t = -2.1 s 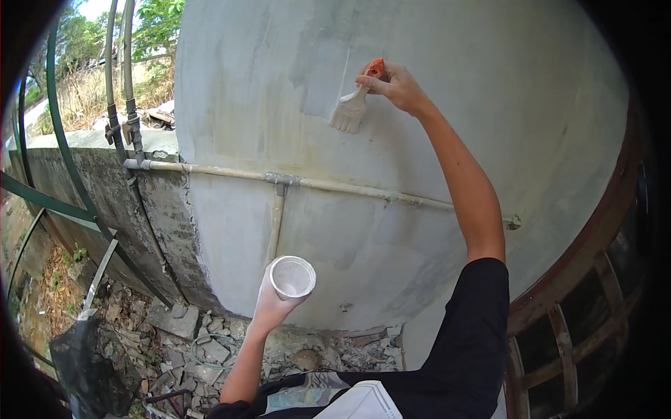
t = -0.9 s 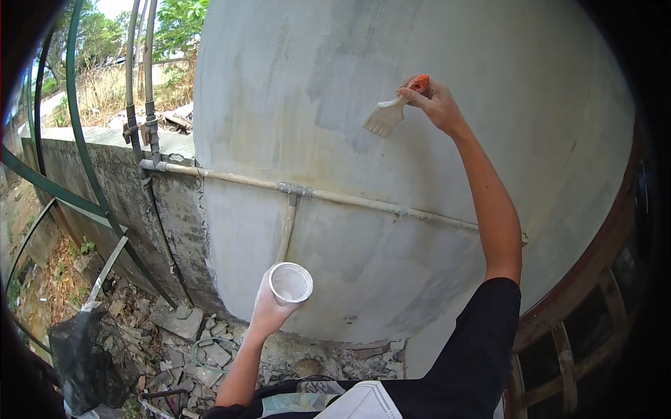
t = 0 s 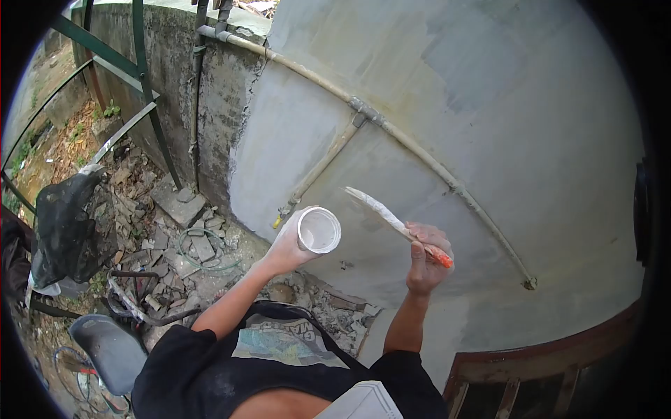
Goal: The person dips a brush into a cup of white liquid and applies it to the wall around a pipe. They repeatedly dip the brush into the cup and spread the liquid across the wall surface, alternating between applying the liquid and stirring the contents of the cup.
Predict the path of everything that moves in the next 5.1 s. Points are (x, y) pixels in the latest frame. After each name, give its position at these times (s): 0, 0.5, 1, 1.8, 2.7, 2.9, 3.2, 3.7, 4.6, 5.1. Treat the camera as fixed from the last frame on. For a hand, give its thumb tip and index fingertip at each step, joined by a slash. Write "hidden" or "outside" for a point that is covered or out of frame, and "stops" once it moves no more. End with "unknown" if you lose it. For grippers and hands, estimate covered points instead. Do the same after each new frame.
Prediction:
paintbrush with orange-tipped handle: (392, 220) (324, 266) (328, 267) (366, 251) (487, 28) outside outside outside outside outside
white plastic cup: (318, 231) (310, 259) (316, 260) (328, 238) (411, 63) (410, 55) (400, 50) (400, 53) (392, 46) (397, 51)
left hand: (325, 250)/(316, 209) (315, 276)/(310, 239) (323, 279)/(316, 241) (334, 254)/(328, 219) (426, 79)/(412, 53) (425, 71)/(408, 48) (415, 67)/(401, 44) (412, 70)/(399, 45) (405, 64)/(392, 39) unknown
right hand: (414, 244)/(420, 237) (327, 277)/(332, 270) (331, 276)/(333, 269) (387, 266)/(391, 261) (513, 15)/(509, 17) outside outside outside outside outside

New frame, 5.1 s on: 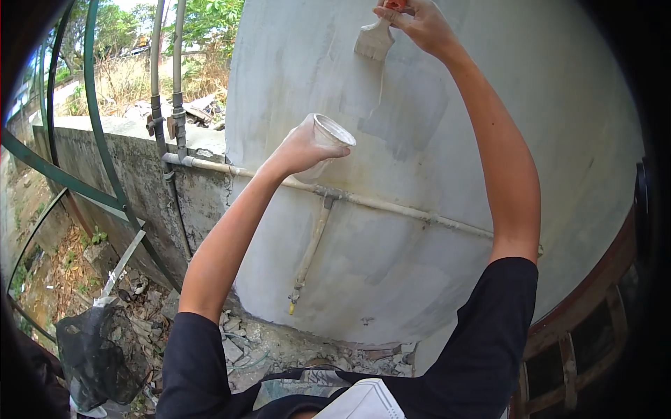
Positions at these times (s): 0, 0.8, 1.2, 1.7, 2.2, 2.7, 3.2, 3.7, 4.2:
paintbrush with orange-tipped handle: (380, 29) (404, 37) (383, 91) (420, 55) (421, 39) (392, 32) (388, 50) (353, 81) (385, 140)
white plastic cup: (335, 141) (344, 146) (338, 194) (297, 334) (316, 346) (325, 343) (323, 343) (298, 338) (300, 346)
right hand: (376, 12)/(384, 14) (397, 21)/(403, 21) (378, 69)/(382, 69) (421, 34)/(425, 36) (425, 20)/(430, 25) (398, 7)/(407, 13) (392, 25)/(400, 31) (355, 65)/(362, 64) (414, 158)/(419, 152)

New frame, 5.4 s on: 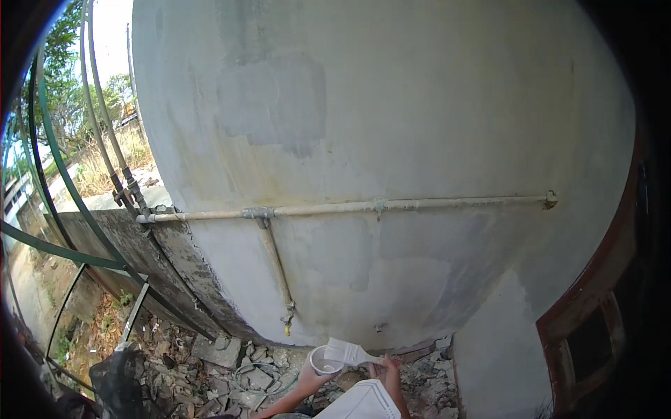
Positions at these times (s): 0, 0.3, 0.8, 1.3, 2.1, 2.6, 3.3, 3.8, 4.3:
paintbrush with orange-tipped handle: (358, 356) (353, 354) (356, 354) (383, 359) (391, 365) (394, 365) (380, 366) stops
white plastic cup: (326, 361) (321, 373) (334, 370) (356, 371) (366, 371) (368, 371) (358, 377) stops
left hand: (337, 372)/(324, 351) (335, 381)/(317, 363) (350, 378)/(330, 361) (371, 382)/(358, 364) (380, 380)/(367, 362) (381, 379)/(370, 358) (372, 385)/(359, 368) stops
right hand: (388, 355)/(382, 358) (379, 352)/(375, 356) (387, 350)/(384, 353) (416, 360)/(410, 363) (423, 365)/(416, 366) (425, 365)/(418, 366) (413, 363)/(406, 365) stops

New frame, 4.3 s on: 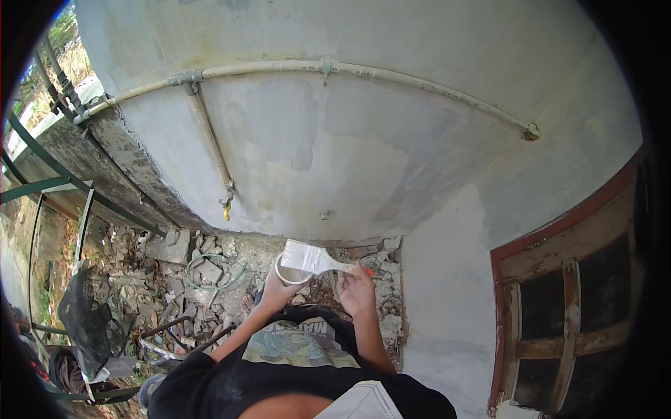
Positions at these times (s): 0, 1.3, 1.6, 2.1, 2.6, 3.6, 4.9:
paintbrush with orange-tipped handle: (323, 262) (345, 272) (347, 267) (337, 263) (337, 267) (345, 271) (343, 269)
white plastic cup: (292, 270) (320, 272) (319, 272) (312, 271) (310, 271) (315, 273) (306, 267)
left hand: (309, 283)/(294, 256) (331, 286)/(322, 263) (329, 286)/(322, 261) (323, 284)/(315, 262) (323, 285)/(312, 263) (328, 287)/(316, 264) (314, 283)/(305, 251)
right hand: (360, 263)/(351, 263) (374, 281)/(368, 278) (378, 278)/(372, 273) (371, 270)/(366, 267) (372, 274)/(364, 271) (377, 281)/(369, 274) (383, 272)/(371, 269)

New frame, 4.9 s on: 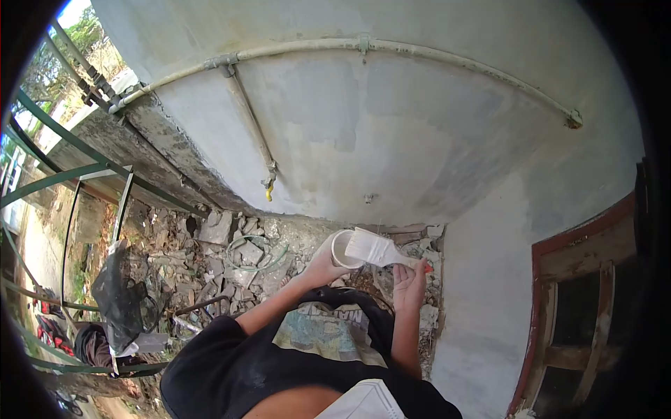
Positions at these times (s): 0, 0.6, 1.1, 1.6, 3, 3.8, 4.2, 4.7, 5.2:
paintbrush with orange-tipped handle: (386, 253) (339, 265) (341, 266) (326, 238) (240, 212) (264, 131) (257, 144) (261, 136) (232, 108)
white plastic cup: (348, 250) (335, 259) (340, 261) (295, 242) (253, 215) (241, 189) (219, 218) (218, 220) (223, 220)
left hand: (355, 267)/(348, 233) (343, 272)/(331, 241) (347, 277)/(337, 243) (305, 254)/(291, 224) (257, 229)/(252, 200) (249, 197)/(236, 179) (228, 225)/(216, 209) (226, 227)/(216, 212) (232, 229)/(219, 211)
right hand: (426, 259)/(414, 255) (346, 270)/(346, 258) (348, 274)/(348, 260) (352, 233)/(351, 231) (244, 219)/(248, 214) (268, 132)/(270, 127) (260, 145)/(262, 139) (260, 138)/(263, 133) (236, 119)/(233, 109)

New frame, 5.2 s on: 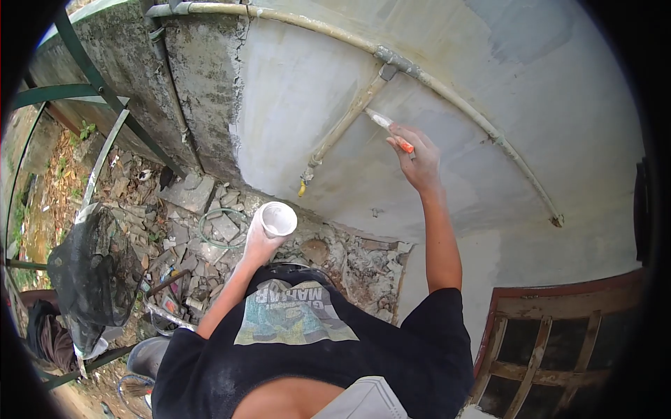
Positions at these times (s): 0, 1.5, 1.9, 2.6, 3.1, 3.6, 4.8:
paintbrush with orange-tipped handle: (389, 127) (356, 149) (375, 121) (377, 151) (437, 103) (355, 158) (347, 200)
left hand: (288, 234)/(272, 207) (282, 246)/(264, 218) (281, 245)/(264, 218) (290, 245)/(274, 217) (294, 247)/(279, 218) (292, 247)/(278, 220) (295, 245)/(280, 215)
right hand: (387, 140)/(391, 130) (361, 149)/(364, 146) (378, 120)/(382, 117) (383, 150)/(385, 146) (439, 108)/(442, 101) (360, 156)/(363, 152) (383, 193)/(381, 194)

